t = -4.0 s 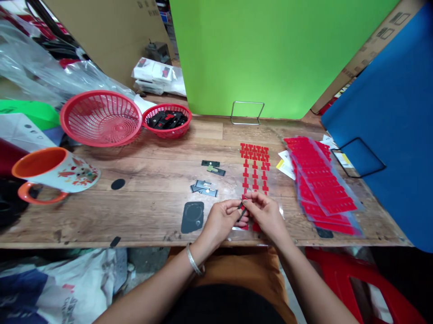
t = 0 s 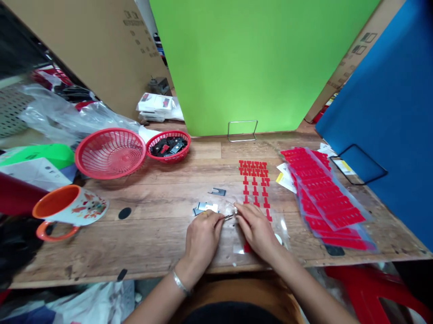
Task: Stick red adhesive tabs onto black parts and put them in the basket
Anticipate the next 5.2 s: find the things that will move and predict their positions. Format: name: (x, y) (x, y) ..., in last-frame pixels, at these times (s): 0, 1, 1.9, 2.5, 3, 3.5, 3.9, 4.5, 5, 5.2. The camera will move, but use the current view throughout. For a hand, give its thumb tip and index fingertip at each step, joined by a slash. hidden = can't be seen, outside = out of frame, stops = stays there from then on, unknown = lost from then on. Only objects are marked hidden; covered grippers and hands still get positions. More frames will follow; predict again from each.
flat black part: (229, 217) (227, 201) (240, 163) (240, 163) (241, 164) (240, 214) stops
red adhesive tab: hidden hidden hidden (252, 169) (258, 170) (247, 211) (245, 214) stops
left hand: (223, 220)/(226, 220) (226, 206)/(224, 207) (243, 166)/(241, 165) (243, 167)/(242, 166) (245, 166)/(243, 165) (245, 221)/(241, 210) (244, 223)/(243, 213) stops
right hand: (239, 217)/(232, 207) (259, 184)/(256, 184) (246, 167)/(249, 167) (253, 169)/(252, 170) (257, 170)/(262, 170) (246, 212)/(251, 210) (243, 216)/(249, 213) stops

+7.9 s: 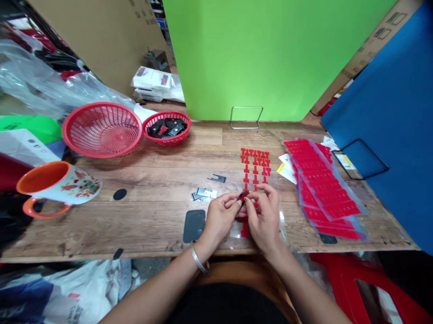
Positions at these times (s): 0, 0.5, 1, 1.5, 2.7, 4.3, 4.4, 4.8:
flat black part: (242, 196) (242, 200) (243, 204) (245, 208) hidden hidden hidden hidden
flat black part: (216, 178) (216, 178) (216, 178) (216, 178) (216, 178) (225, 176) (229, 173) (245, 158)
red adhesive tab: (244, 196) (245, 198) (245, 202) (247, 205) hidden hidden hidden hidden
left hand: (246, 202)/(245, 196) (248, 203)/(246, 198) (248, 206)/(248, 203) (250, 208)/(250, 204) (173, 130)/(170, 126) (223, 178)/(225, 181) unknown
right hand: (251, 200)/(247, 199) (250, 196)/(250, 198) (249, 198)/(256, 190) (248, 196)/(249, 206) (234, 194)/(232, 198) (236, 178)/(230, 170) (249, 169)/(244, 163) (258, 157)/(260, 159)

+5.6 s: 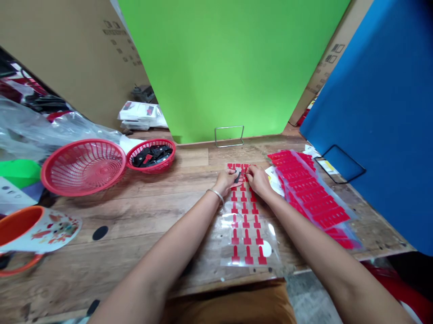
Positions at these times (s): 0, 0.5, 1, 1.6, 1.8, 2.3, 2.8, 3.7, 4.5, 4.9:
flat black part: (237, 176) (238, 171) (232, 220) (230, 228) (231, 227) (232, 226) (232, 223) (231, 226) (233, 228) (234, 233)
red adhesive tab: (247, 174) (254, 171) (239, 221) (234, 227) (234, 227) (235, 226) (233, 226) (234, 224) (235, 225) (236, 227)
left hand: (240, 173)/(240, 174) (243, 175)/(241, 173) (234, 228)/(235, 219) (237, 233)/(238, 225) (236, 234)/(239, 225) (236, 234)/(239, 225) (236, 228)/(236, 224) (235, 230)/(237, 225) (237, 231)/(239, 227) (237, 232)/(239, 229)
right hand: (249, 175)/(246, 176) (253, 171)/(257, 171) (238, 221)/(243, 219) (235, 227)/(240, 225) (235, 227)/(239, 225) (235, 227)/(239, 225) (237, 228)/(236, 227) (237, 221)/(239, 222) (235, 223)/(242, 213) (238, 215)/(239, 228)

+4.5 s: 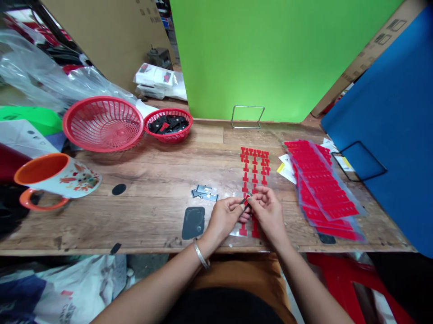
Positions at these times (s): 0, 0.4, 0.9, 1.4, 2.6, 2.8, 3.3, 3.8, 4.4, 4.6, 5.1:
flat black part: (245, 202) (246, 207) (242, 204) (169, 117) hidden hidden hidden hidden hidden hidden hidden
flat black part: (204, 189) (204, 189) (204, 189) (204, 189) (222, 200) (224, 201) (225, 198) (244, 161) (258, 157) stops
red adhesive tab: hidden hidden hidden hidden hidden hidden hidden hidden (267, 157) (266, 158) (282, 152)
left hand: (249, 205)/(250, 202) (249, 206)/(251, 204) (246, 199)/(247, 200) (170, 114)/(169, 108) (216, 202)/(221, 201) (219, 203)/(223, 203) (222, 199)/(223, 200) (248, 162)/(246, 162) (264, 155)/(262, 154) stops
right hand: (249, 197)/(255, 191) (253, 191)/(251, 203) (256, 191)/(249, 203) (253, 193)/(246, 200) (236, 202)/(227, 195) (233, 203)/(225, 198) (238, 195)/(233, 192) (265, 157)/(266, 159) (265, 158)/(267, 161) (268, 160)/(267, 159) (281, 154)/(283, 154)

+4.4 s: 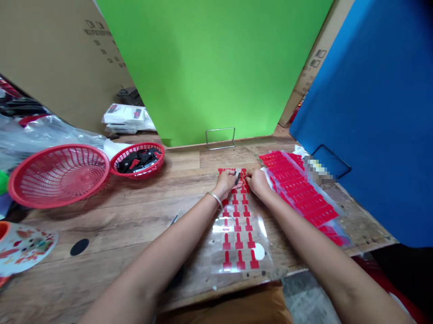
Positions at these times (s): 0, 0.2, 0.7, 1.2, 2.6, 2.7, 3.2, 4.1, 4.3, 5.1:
flat black part: (237, 177) (237, 177) (237, 177) (231, 223) (230, 227) (230, 227) (229, 228) (229, 230) (230, 230) (225, 231)
red adhesive tab: (246, 176) (245, 176) (256, 170) (241, 219) (234, 227) (234, 227) (231, 227) (232, 228) (232, 228) (227, 221)
left hand: (241, 175)/(239, 175) (240, 176)/(238, 175) (241, 175)/(238, 175) (233, 226)/(232, 217) (233, 236)/(234, 224) (233, 236)/(234, 224) (232, 231)/(232, 225) (233, 232)/(233, 225) (234, 232)/(233, 225) (227, 225)/(227, 221)
right hand: (244, 176)/(246, 179) (247, 178)/(246, 178) (255, 172)/(257, 172) (240, 219)/(247, 216) (232, 230)/(238, 226) (232, 230)/(238, 227) (234, 231)/(234, 229) (232, 223)/(237, 225) (231, 224)/(238, 224) (239, 218)/(235, 225)

